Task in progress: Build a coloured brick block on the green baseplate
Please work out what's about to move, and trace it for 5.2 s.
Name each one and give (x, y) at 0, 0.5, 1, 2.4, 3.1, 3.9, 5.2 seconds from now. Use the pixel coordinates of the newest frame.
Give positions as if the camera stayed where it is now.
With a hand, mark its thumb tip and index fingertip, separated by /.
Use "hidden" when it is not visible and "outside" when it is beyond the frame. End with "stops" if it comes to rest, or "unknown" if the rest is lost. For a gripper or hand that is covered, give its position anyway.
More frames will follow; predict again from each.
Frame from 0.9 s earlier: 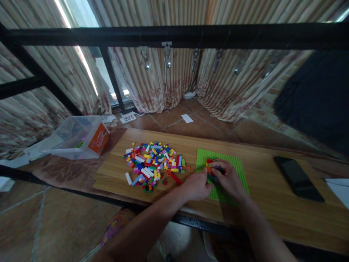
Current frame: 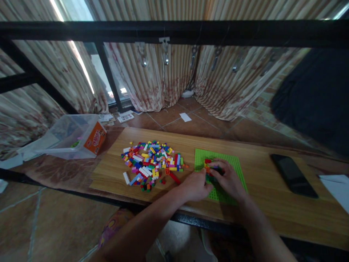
left hand: (211, 187)/(209, 176) (176, 145)/(179, 143) (162, 139)/(164, 136) (141, 136)/(143, 133) (128, 135)/(129, 132) (134, 136)/(136, 133) (164, 159)/(167, 160)
right hand: (211, 170)/(209, 167) (198, 170)/(196, 169) (169, 182)/(167, 179) (171, 178)/(169, 177) (148, 192)/(144, 192) (164, 182)/(159, 179) (177, 172)/(172, 171)

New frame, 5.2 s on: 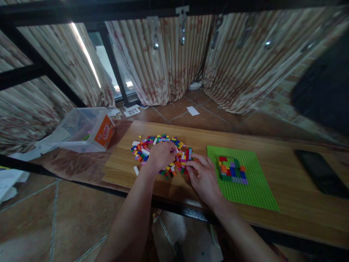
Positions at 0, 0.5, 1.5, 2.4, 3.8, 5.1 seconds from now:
small lilac brick: (176, 152) (192, 154) (200, 157) (202, 156) (222, 158) (221, 159)
left hand: (175, 153)/(177, 154) (194, 154)/(192, 153) (201, 155)/(196, 158) (204, 158)/(201, 160) (224, 178)/(223, 163) (225, 181)/(222, 164)
right hand: (189, 167)/(184, 166) (195, 159)/(192, 156) (203, 156)/(199, 157) (204, 160)/(199, 155) (224, 161)/(221, 159) (225, 160)/(223, 160)

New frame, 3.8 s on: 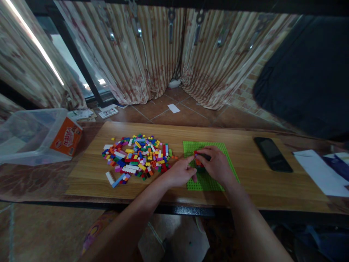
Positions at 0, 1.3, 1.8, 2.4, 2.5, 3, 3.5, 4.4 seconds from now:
long red brick: (166, 171) (166, 171) (166, 171) (166, 171) (166, 171) (166, 171) (165, 170) (176, 159)
left hand: (198, 171)/(198, 157) (199, 174)/(196, 158) (198, 171)/(196, 156) (182, 155)/(185, 149) (168, 147)/(171, 140) (164, 156)/(170, 145) (160, 152)/(167, 146) (162, 152)/(165, 146)
right hand: (198, 155)/(196, 154) (199, 154)/(198, 154) (217, 151)/(214, 152) (214, 151)/(215, 149) (214, 151)/(215, 148) (207, 154)/(205, 150) (166, 176)/(167, 174) (181, 164)/(177, 162)

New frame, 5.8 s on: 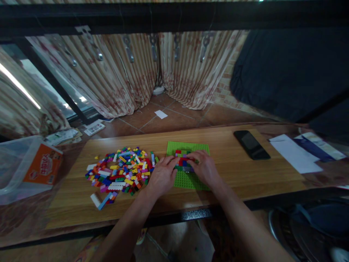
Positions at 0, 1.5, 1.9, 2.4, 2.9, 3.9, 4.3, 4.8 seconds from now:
long light blue brick: (153, 159) (153, 159) (153, 159) (153, 159) (153, 159) (158, 163) stops
left hand: (175, 170)/(180, 159) (176, 170)/(182, 158) (176, 171)/(182, 158) (157, 161)/(162, 149) (151, 169)/(152, 153) (155, 164)/(159, 160) stops
right hand: (188, 159)/(185, 159) (192, 157)/(190, 156) (191, 157)/(189, 156) (201, 150)/(200, 149) (196, 152)/(195, 152) (191, 155)/(189, 154) (190, 155)/(188, 155) (186, 157)/(186, 157)

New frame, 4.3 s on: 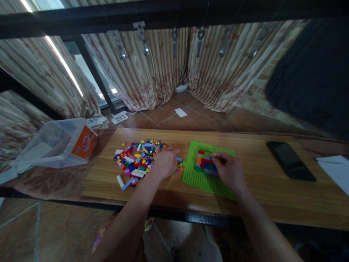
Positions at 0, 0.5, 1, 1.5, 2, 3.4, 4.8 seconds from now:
long light blue brick: (178, 159) (180, 157) (193, 160) (220, 158) (207, 161) (207, 162) hidden
small lime green brick: (182, 164) hidden hidden hidden hidden hidden (207, 165)
left hand: (174, 158)/(179, 155) (174, 160)/(179, 157) (190, 162)/(194, 155) (193, 161)/(196, 156) (195, 166)/(201, 158) (197, 171)/(204, 162) (203, 167)/(207, 164)
right hand: (214, 157)/(211, 157) (209, 159)/(208, 159) (196, 162)/(193, 159) (226, 161)/(224, 160) (212, 164)/(211, 164) (212, 160)/(215, 164) (210, 166)/(207, 164)

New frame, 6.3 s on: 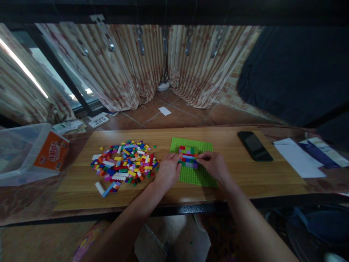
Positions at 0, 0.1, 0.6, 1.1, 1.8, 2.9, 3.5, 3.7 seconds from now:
green and light blue brick piece: hidden hidden hidden hidden hidden (160, 149) (175, 153) (174, 153)
short red brick: hidden hidden hidden hidden hidden (155, 150) (171, 152) (168, 148)
left hand: (179, 164)/(183, 156) (179, 164)/(183, 156) (181, 167)/(184, 159) (182, 169)/(182, 160) (109, 170)/(112, 169) (158, 154)/(156, 154) (175, 157)/(173, 158) (171, 154)/(169, 156)
right hand: (196, 159)/(197, 160) (196, 159)/(197, 159) (198, 155)/(198, 156) (196, 153)/(196, 154) (194, 153)/(196, 154) (166, 156)/(164, 153) (173, 155)/(171, 157) (173, 156)/(172, 157)

